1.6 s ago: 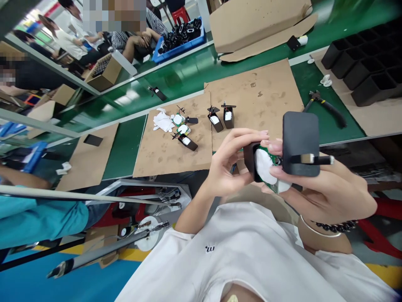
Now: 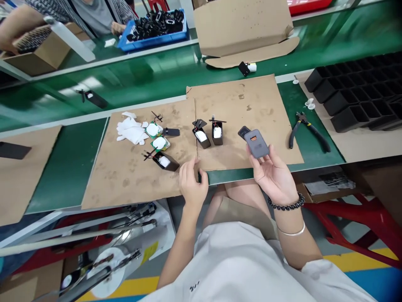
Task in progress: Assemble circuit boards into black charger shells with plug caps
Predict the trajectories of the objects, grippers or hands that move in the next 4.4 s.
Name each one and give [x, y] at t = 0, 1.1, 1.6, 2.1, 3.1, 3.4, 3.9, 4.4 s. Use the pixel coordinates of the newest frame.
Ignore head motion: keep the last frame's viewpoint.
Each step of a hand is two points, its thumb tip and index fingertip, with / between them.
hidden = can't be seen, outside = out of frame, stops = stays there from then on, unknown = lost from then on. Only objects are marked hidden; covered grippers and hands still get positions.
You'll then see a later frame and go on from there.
black charger shell: [256, 143] hidden [233, 59] stops
circuit board with white pad and plug cap: [251, 68] [251, 68] [201, 67] [240, 111] [248, 115] stops
row of black charger shells: [364, 115] [364, 115] [364, 115] [364, 115] [364, 115] [387, 117] [318, 123] [273, 126]
black charger shell: hidden hidden hidden hidden hidden hidden [300, 137] [265, 136]
left hand: [199, 170]/[198, 157] [199, 171]/[205, 167] stops

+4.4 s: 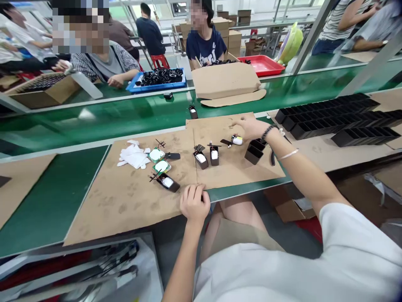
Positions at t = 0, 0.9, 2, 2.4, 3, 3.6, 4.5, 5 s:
circuit board with white pad and plug cap: [237, 140] [291, 161] [294, 184] [289, 214] [287, 196] [275, 222] [268, 216] [265, 214]
black charger shell: [252, 156] [250, 158] [254, 205] [248, 208] [247, 201] [252, 206] [252, 204] [249, 203]
left hand: [200, 190]/[205, 186] [258, 163]/[247, 153] [264, 220]/[252, 193] [262, 227]/[249, 194] [258, 213]/[242, 201] [249, 214]/[250, 208] [261, 225]/[249, 209] [260, 227]/[245, 209]
right hand: [242, 146]/[235, 128] [286, 160]/[292, 155] [305, 189]/[284, 174] [290, 235]/[301, 207] [290, 207]/[293, 191] [257, 240]/[290, 229] [253, 224]/[285, 219] [251, 222]/[277, 213]

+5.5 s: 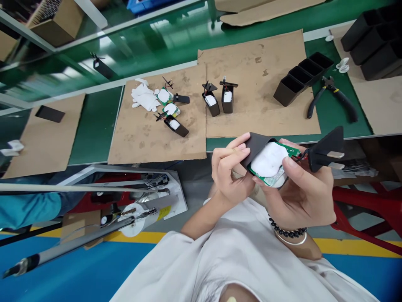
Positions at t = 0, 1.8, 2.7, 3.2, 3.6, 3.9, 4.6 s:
circuit board with white pad and plug cap: [271, 161] [267, 155] [269, 158] [267, 156] stops
left hand: [262, 166]/[249, 152] [255, 156]/[244, 146] [256, 162]/[246, 150] unknown
right hand: [257, 169]/[287, 157] [253, 165]/[275, 156] [253, 167]/[281, 155] [253, 165]/[283, 153] [253, 167]/[281, 151] [254, 167]/[281, 150] [256, 168]/[274, 153]

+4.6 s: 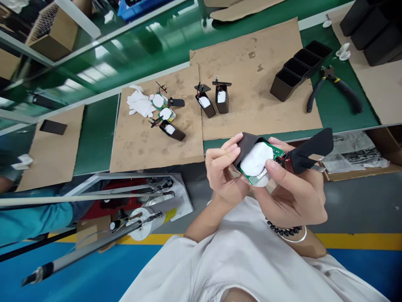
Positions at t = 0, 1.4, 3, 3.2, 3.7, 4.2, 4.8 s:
circuit board with white pad and plug cap: [258, 160] [262, 160] [253, 154] [244, 144] [250, 122] [247, 114] [250, 114]
black charger shell: [248, 148] [250, 149] [246, 150] [239, 144] [246, 123] [244, 118] [245, 115]
left hand: [250, 173]/[240, 153] [254, 161]/[241, 153] [250, 161]/[242, 151] [250, 148]/[240, 143] [247, 139]/[247, 130] [201, 139]/[203, 135] [199, 139]/[201, 134]
right hand: [251, 171]/[264, 159] [251, 172]/[273, 158] [251, 165]/[258, 148] [232, 166]/[237, 136] [248, 132]/[237, 114] [245, 126]/[241, 116] [250, 122]/[246, 117]

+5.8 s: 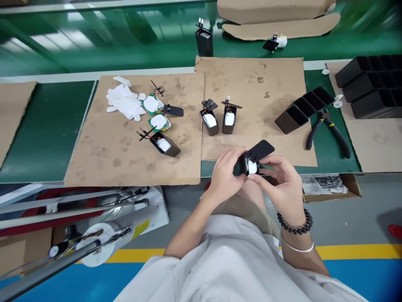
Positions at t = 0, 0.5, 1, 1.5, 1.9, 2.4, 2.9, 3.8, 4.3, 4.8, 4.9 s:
circuit board with white pad and plug cap: [252, 166] [251, 165] [252, 164] [253, 165] [253, 167] [250, 166] [245, 157] [275, 135] hidden hidden hidden
black charger shell: [245, 164] [246, 164] [246, 162] [247, 162] [247, 164] [245, 164] [243, 165] [275, 138] [349, 99] hidden hidden
circuit board with white pad and plug cap: [280, 41] [280, 41] [280, 41] [280, 41] [280, 41] [280, 41] [280, 41] [192, 44] [176, 44] outside outside
left hand: [242, 170]/[249, 150] [240, 168]/[253, 152] [244, 167]/[246, 152] [246, 167]/[246, 152] [247, 168]/[245, 152] [246, 169]/[243, 153] [235, 170]/[239, 147] [207, 57]/[190, 33] [182, 51]/[172, 42] outside outside
right hand: [249, 175]/[258, 163] [248, 171]/[256, 161] [256, 180]/[257, 164] [253, 184]/[257, 166] [259, 183]/[257, 170] [255, 176]/[254, 166] [244, 164]/[242, 154] [263, 152]/[260, 147] [315, 132]/[289, 128] [317, 148]/[305, 153] [315, 154]/[306, 157]

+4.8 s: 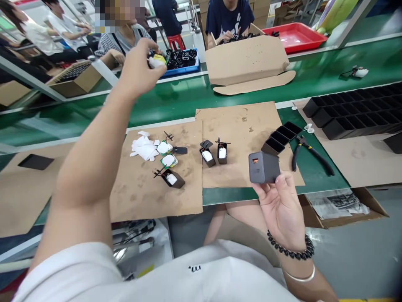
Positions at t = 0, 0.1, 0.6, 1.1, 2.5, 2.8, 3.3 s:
circuit board with white pad and plug cap: hidden hidden [253, 166] [248, 165] hidden [220, 96] [220, 96]
black charger shell: [264, 167] [264, 174] [246, 171] [237, 167] [231, 91] [221, 100] [221, 100]
circuit board with white pad and plug cap: [157, 61] [160, 79] [220, 192] [216, 182] [215, 181] [216, 183] [216, 185]
black charger shell: hidden hidden hidden hidden [271, 149] [271, 149] [245, 166]
left hand: [168, 65]/[153, 50] [173, 86]/[162, 69] [222, 199]/[224, 184] [217, 189]/[220, 178] [220, 187]/[212, 176] [219, 186]/[213, 178] [218, 189]/[214, 180]
right hand: [278, 173]/[276, 177] [277, 178]/[277, 179] [256, 172]/[252, 168] [254, 164]/[261, 160] [234, 95]/[236, 87] [275, 134]/[255, 121] [247, 177]/[236, 157]

